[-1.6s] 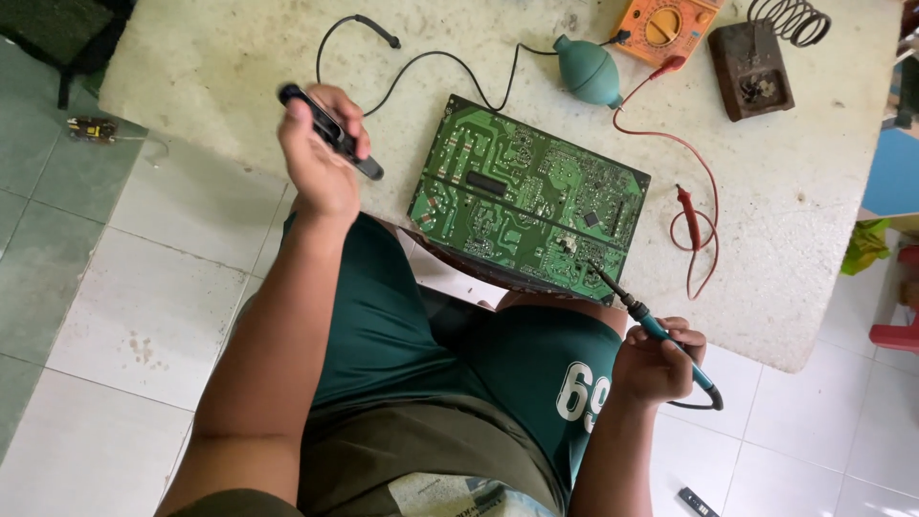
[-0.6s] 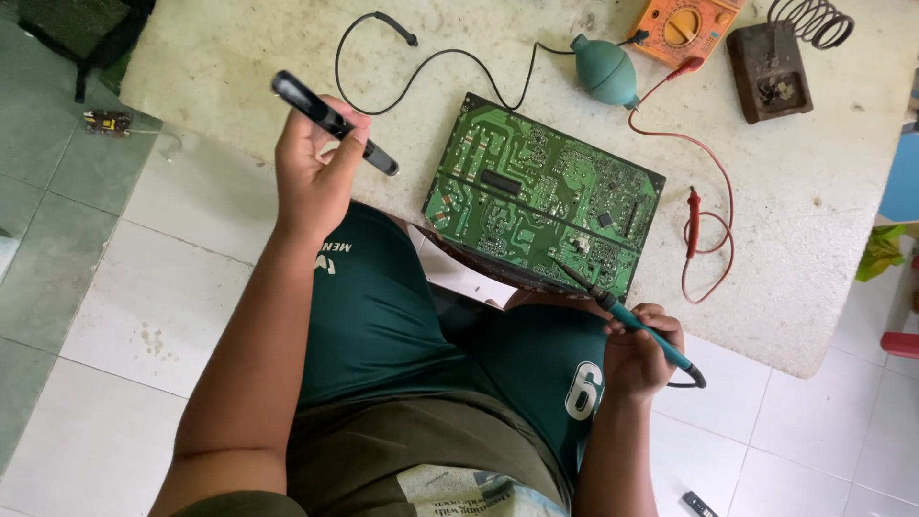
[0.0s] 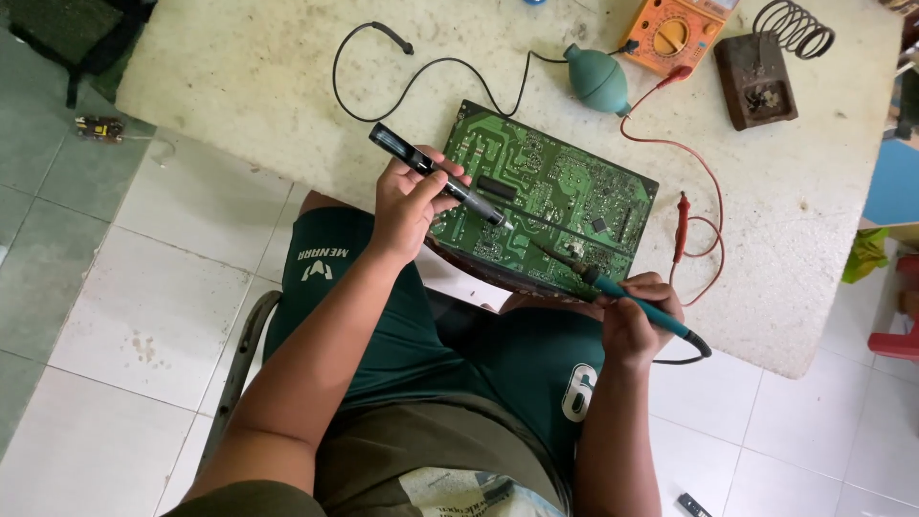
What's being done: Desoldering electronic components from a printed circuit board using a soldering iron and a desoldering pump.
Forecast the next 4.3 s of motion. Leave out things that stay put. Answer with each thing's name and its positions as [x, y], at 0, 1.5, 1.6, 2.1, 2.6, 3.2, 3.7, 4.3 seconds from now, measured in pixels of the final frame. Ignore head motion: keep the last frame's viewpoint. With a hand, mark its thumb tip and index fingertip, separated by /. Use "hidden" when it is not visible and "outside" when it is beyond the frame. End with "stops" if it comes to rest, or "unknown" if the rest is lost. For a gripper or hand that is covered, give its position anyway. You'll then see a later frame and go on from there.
black desoldering pump: [438, 175] [450, 181] [451, 182] [355, 140] [343, 146] [311, 123] [486, 142] [491, 153]
teal soldering iron: [615, 289] [602, 289] [601, 289] [601, 288] [603, 289] [604, 287] [644, 268] [632, 270]
left hand: [444, 174]/[438, 160] [458, 183]/[451, 168] [459, 184]/[453, 169] [371, 140]/[365, 136] [326, 132]/[360, 159] [336, 117]/[327, 122] [497, 134]/[487, 133] [505, 147]/[498, 144]
right hand: [620, 299]/[630, 297] [601, 297]/[612, 294] [601, 297]/[612, 294] [600, 297]/[611, 293] [602, 296]/[613, 293] [602, 293]/[612, 291] [648, 276]/[657, 279] [638, 279]/[649, 286]

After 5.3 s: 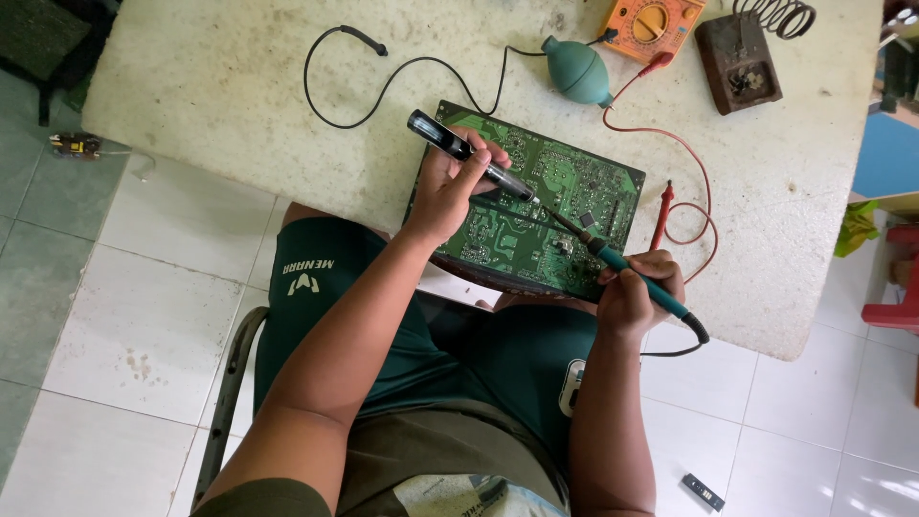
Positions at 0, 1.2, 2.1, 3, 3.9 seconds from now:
black desoldering pump: [471, 157] [288, 143] [308, 130] [453, 144] [455, 145]
teal soldering iron: [619, 263] [615, 262] [619, 261] [600, 250] [601, 249]
left hand: [484, 152]/[480, 149] [222, 129]/[300, 147] [323, 127]/[329, 137] [470, 140]/[466, 133] [474, 144]/[471, 135]
right hand: [624, 269]/[636, 275] [623, 266]/[635, 276] [625, 269]/[636, 275] [600, 254]/[610, 256] [600, 253]/[610, 256]

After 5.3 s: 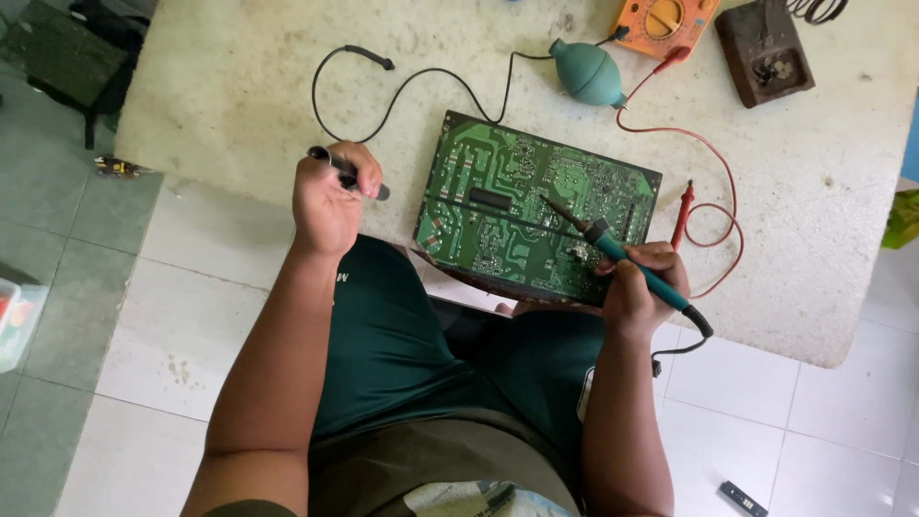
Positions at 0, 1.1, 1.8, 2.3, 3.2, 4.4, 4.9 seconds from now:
black desoldering pump: [347, 172] [332, 162] [321, 153] [382, 164] [491, 151] [460, 148] [386, 94]
left hand: [330, 160]/[364, 190] [317, 150]/[352, 173] [347, 157]/[348, 148] [417, 177]/[412, 151] [496, 147]/[480, 131] [459, 141]/[444, 132] [386, 114]/[384, 93]
right hand: [621, 257]/[632, 262] [625, 256]/[637, 264] [637, 264]/[647, 266] [639, 264]/[648, 253] [635, 258]/[642, 262] stops

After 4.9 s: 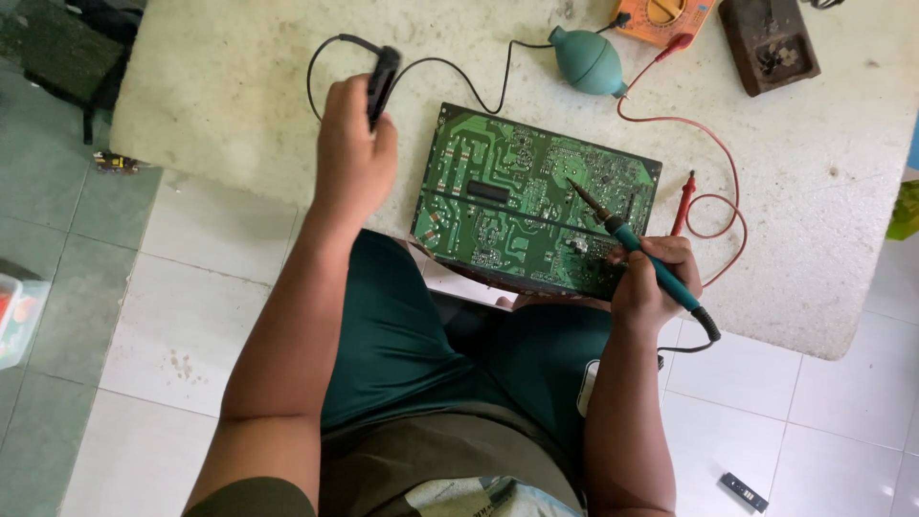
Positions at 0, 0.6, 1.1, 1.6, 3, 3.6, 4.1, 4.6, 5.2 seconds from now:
black desoldering pump: [381, 86] [464, 17] stops
teal soldering iron: [635, 248] [639, 248] [820, 241] [893, 34] [816, 0] [816, 16] stops
red multimeter probe: [684, 204] [684, 204] [684, 204] [684, 204] [684, 204] [684, 204] [713, 213] [717, 234] [696, 242]
left hand: [381, 107]/[379, 85] [466, 25]/[478, 35] [389, 107]/[387, 109] [401, 123]/[398, 138] [402, 131]/[396, 144] [404, 136]/[396, 147] stops
right hand: [635, 251]/[643, 254] [636, 254]/[645, 256] [825, 262]/[840, 256] [912, 66]/[910, 60] [819, 19]/[831, 13] [702, 186]/[695, 158] [697, 217]/[699, 201] [769, 265]/[731, 222] [713, 270]/[713, 238]

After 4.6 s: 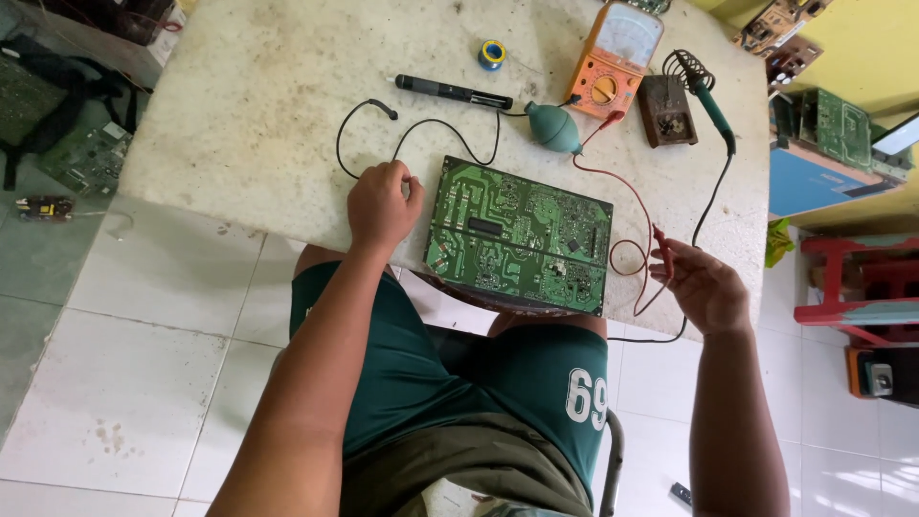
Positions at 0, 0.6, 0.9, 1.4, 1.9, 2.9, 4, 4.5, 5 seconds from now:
red multimeter probe: [663, 251] [647, 261] [658, 255] [630, 274] [637, 279] [658, 338] [636, 253] [627, 250] [619, 259]
black multimeter probe: [383, 106] [383, 106] [383, 106] [383, 106] [383, 106] [376, 108] [504, 186] [535, 209] [536, 205]
left hand: [413, 181]/[406, 185] [415, 180]/[407, 186] [414, 179]/[409, 186] [415, 181]/[407, 185] [413, 181]/[406, 185] [377, 106]/[385, 108] [523, 193]/[519, 189] [548, 215]/[551, 210] [549, 209]/[552, 207]
right hand: [702, 273]/[670, 243] [661, 282]/[657, 257] [677, 278]/[673, 269] [638, 294]/[643, 285] [631, 304]/[644, 294] [663, 329]/[688, 337] [633, 251]/[644, 252] [620, 245]/[631, 247] [614, 254]/[625, 257]

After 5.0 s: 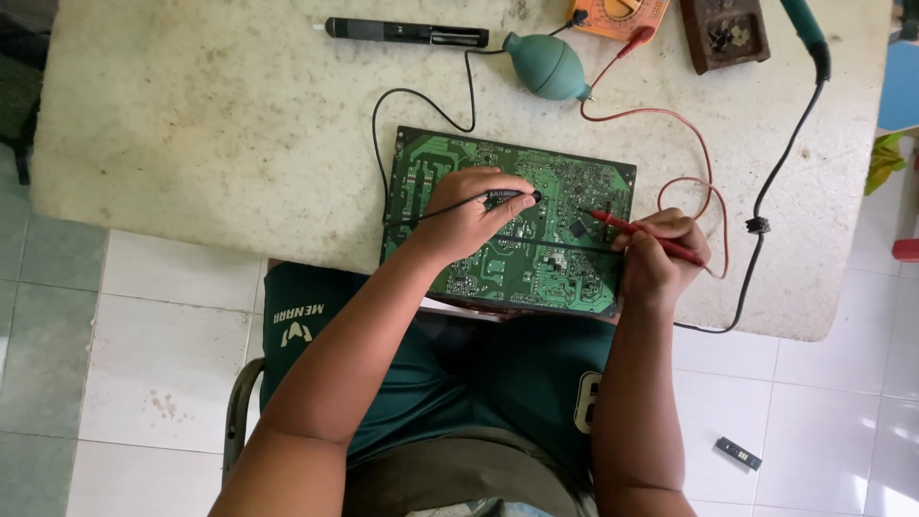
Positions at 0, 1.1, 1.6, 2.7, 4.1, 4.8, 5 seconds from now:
black multimeter probe: [511, 194] [510, 184] [510, 184] [511, 185] [490, 167] stops
left hand: [532, 196]/[537, 192] [525, 185]/[532, 179] [526, 186]/[532, 180] [525, 187]/[532, 181] [506, 164]/[507, 169] stops

